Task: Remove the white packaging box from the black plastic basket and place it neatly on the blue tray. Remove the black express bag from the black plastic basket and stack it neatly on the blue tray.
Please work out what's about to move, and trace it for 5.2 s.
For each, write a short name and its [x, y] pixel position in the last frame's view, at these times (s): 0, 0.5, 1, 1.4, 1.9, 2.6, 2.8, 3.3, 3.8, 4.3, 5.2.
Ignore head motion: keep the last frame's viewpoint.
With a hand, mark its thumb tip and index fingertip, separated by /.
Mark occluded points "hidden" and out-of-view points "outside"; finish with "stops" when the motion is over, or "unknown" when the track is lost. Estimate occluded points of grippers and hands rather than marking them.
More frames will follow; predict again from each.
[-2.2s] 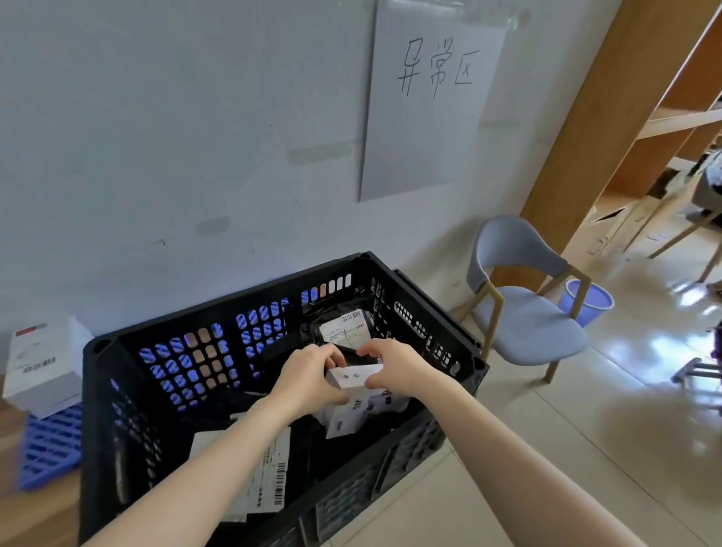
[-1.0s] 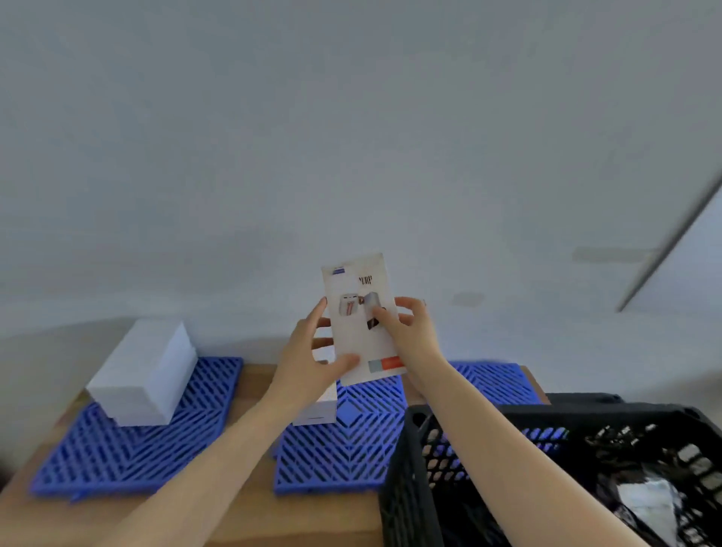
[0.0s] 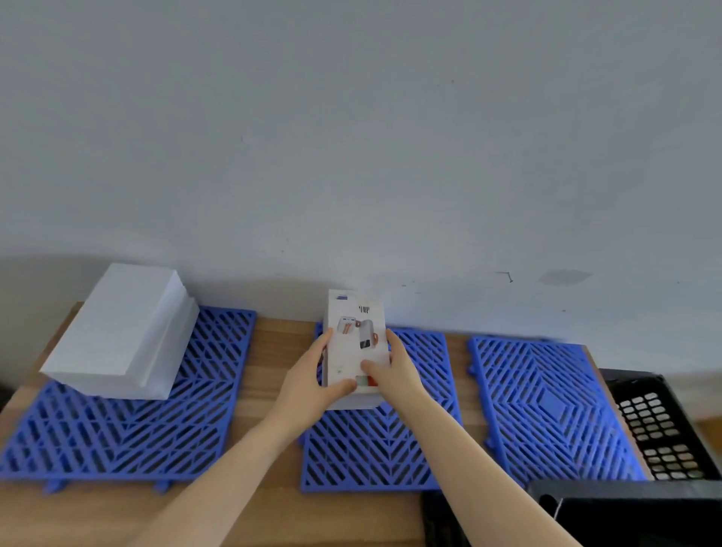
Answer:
black plastic basket: [609, 519] [609, 519] [609, 519] [609, 519] [609, 519] [609, 519] [609, 519] [609, 519] [609, 519] [609, 519] outside
left hand: [357, 381]/[334, 326] [351, 355]/[339, 324] [570, 464]/[593, 453] outside outside outside outside outside outside outside outside
right hand: [364, 362]/[388, 329] [384, 340]/[405, 318] [631, 452]/[612, 431] outside outside outside outside outside outside outside outside

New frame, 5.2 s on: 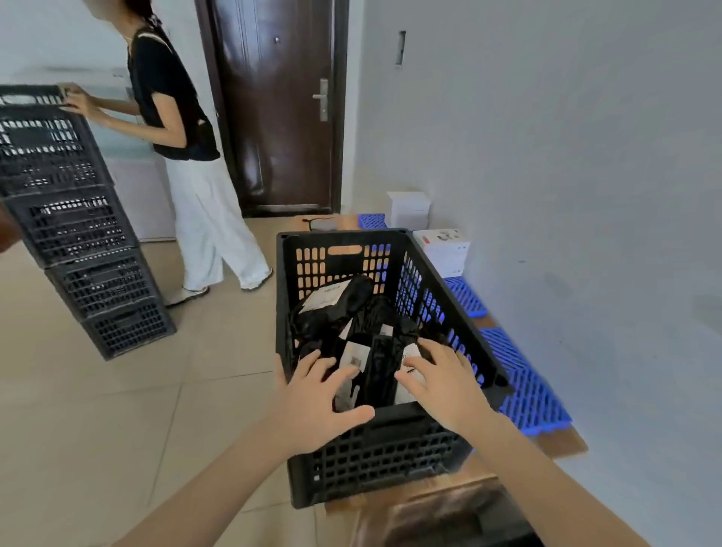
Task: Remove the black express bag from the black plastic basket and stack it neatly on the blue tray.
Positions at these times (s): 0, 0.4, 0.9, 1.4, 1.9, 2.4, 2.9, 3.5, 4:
black plastic basket: [378, 361] [375, 355] [364, 320] [360, 286] [354, 271] [354, 270] [358, 287] stops
black express bag with wide label: [332, 300] [332, 300] [332, 300] [332, 300] [332, 300] [332, 300] [332, 300] [318, 228] [322, 226]
left hand: [371, 404]/[356, 363] [369, 399]/[348, 349] [353, 334]/[335, 305] [338, 283]/[326, 266] [328, 254]/[322, 239] [324, 239]/[320, 230] [314, 208]/[315, 203] [319, 228]/[325, 218] [316, 226]/[328, 213]
right hand: [400, 371]/[403, 361] [397, 361]/[401, 346] [376, 311]/[384, 304] [360, 269]/[368, 262] [352, 246]/[360, 240] [348, 240]/[358, 233] [350, 217]/[356, 217] [324, 224]/[338, 225] [324, 218]/[335, 217]

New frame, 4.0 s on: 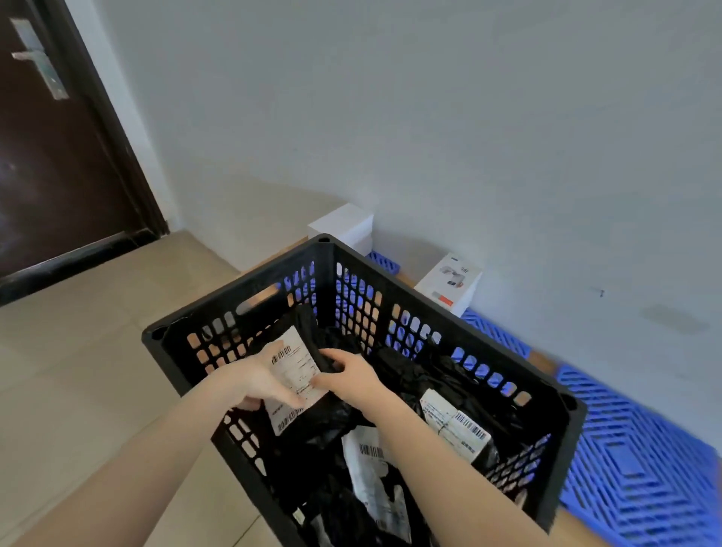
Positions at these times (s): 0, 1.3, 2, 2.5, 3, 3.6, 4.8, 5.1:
black express bag with wide label: [297, 381] [657, 424] [599, 417] [618, 413] [630, 424] stops
black express bag with cracked label: [455, 426] [455, 426] [455, 426] [455, 426] [455, 426] [455, 426] [463, 400] [486, 380]
left hand: [304, 404]/[280, 339] [678, 442]/[663, 385] [595, 418]/[598, 387] [613, 409]/[606, 371] [653, 374]/[656, 343] [407, 383]/[398, 353] [427, 383]/[423, 354] [447, 364]/[438, 343]
right hand: [311, 379]/[315, 351] outside [631, 436]/[638, 426] [656, 433]/[671, 426] outside/[716, 414] [497, 364]/[492, 348] [477, 339]/[464, 333] [510, 310]/[498, 305]

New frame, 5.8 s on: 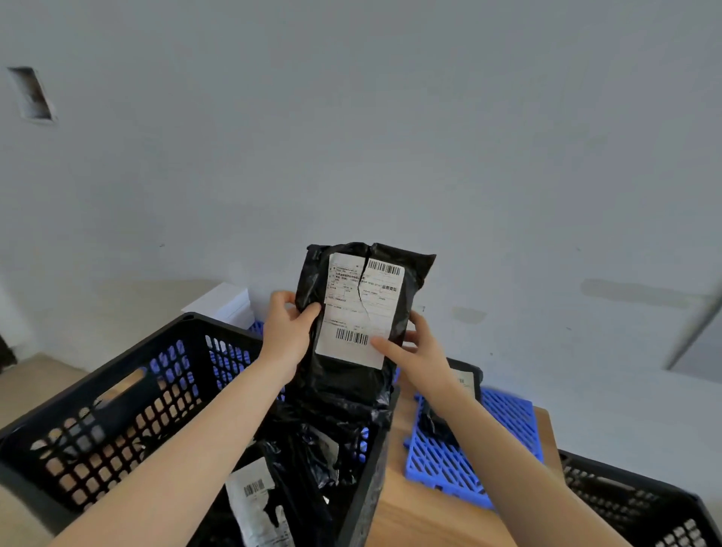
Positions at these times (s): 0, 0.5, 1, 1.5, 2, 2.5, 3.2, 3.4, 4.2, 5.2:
black express bag with cracked label: [357, 321] [479, 321] [497, 341] [449, 378] [450, 385] [462, 375] [446, 397] stops
black express bag with white label: [319, 451] [319, 451] [319, 451] [319, 451] [319, 451] [319, 451] [319, 451] [319, 451] [323, 422] [414, 315]
left hand: [316, 300]/[303, 298] [457, 313]/[424, 276] [488, 370]/[476, 321] [453, 401]/[441, 365] [453, 406]/[439, 370] [422, 338]/[411, 317] [271, 395]/[264, 370] [258, 413]/[256, 382] [294, 399]/[292, 368] [377, 294]/[366, 284]
right hand: [372, 339]/[395, 307] [505, 357]/[523, 315] [519, 367]/[533, 339] [474, 395]/[483, 372] [472, 399]/[483, 380] [481, 372]/[486, 357] [332, 359]/[328, 348] [298, 386]/[297, 371] [329, 382]/[306, 374] [470, 299]/[485, 272]

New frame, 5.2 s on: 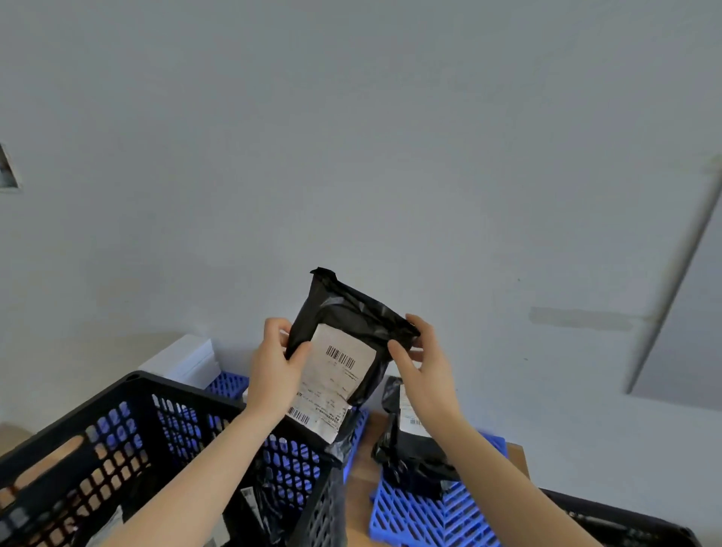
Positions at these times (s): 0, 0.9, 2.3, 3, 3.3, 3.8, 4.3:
black express bag with white label: [341, 361] [419, 393] [411, 416] stops
black express bag with torn label: outside outside outside outside outside outside [190, 499]
left hand: [306, 341]/[292, 333] [417, 412]/[412, 369] [350, 394]/[351, 378] [199, 491]/[200, 459] [185, 543]/[197, 490] [196, 542]/[201, 507] [184, 464]/[166, 421]
right hand: [391, 341]/[405, 312] [436, 409]/[445, 376] [404, 398]/[404, 383] [231, 454]/[227, 442] [199, 512]/[200, 485] [206, 531]/[204, 494] [214, 462]/[214, 428]

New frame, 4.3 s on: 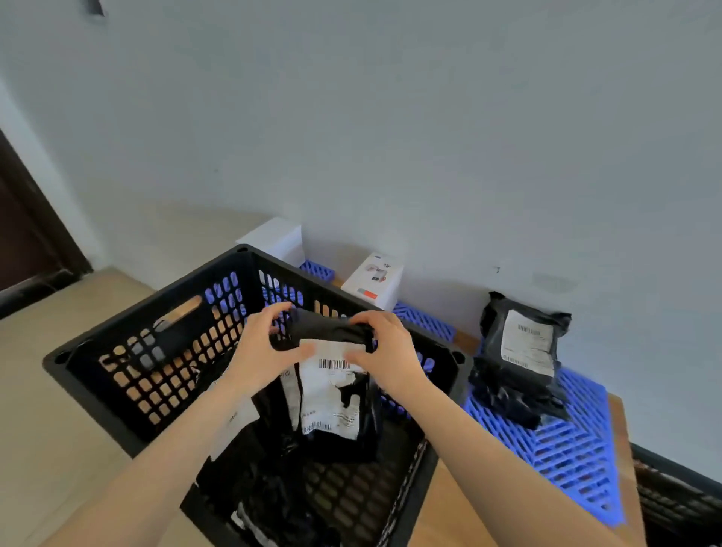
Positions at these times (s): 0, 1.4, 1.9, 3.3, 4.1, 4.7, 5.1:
black express bag with torn label: [332, 386] [544, 298] [533, 323] stops
black express bag with overhanging label: [342, 369] [342, 369] [342, 369] [342, 369] [333, 381] [422, 377] [633, 435]
left hand: [314, 349]/[293, 303] [523, 280]/[511, 268] [528, 327]/[521, 296] [319, 359]/[315, 335] [320, 373]/[321, 333] [409, 358]/[407, 283] [643, 432]/[678, 342]
right hand: [348, 355]/[347, 322] [564, 311]/[590, 289] [542, 339]/[562, 319] [389, 346]/[384, 334] [344, 372]/[351, 344] [455, 356]/[482, 307] [696, 433]/outside

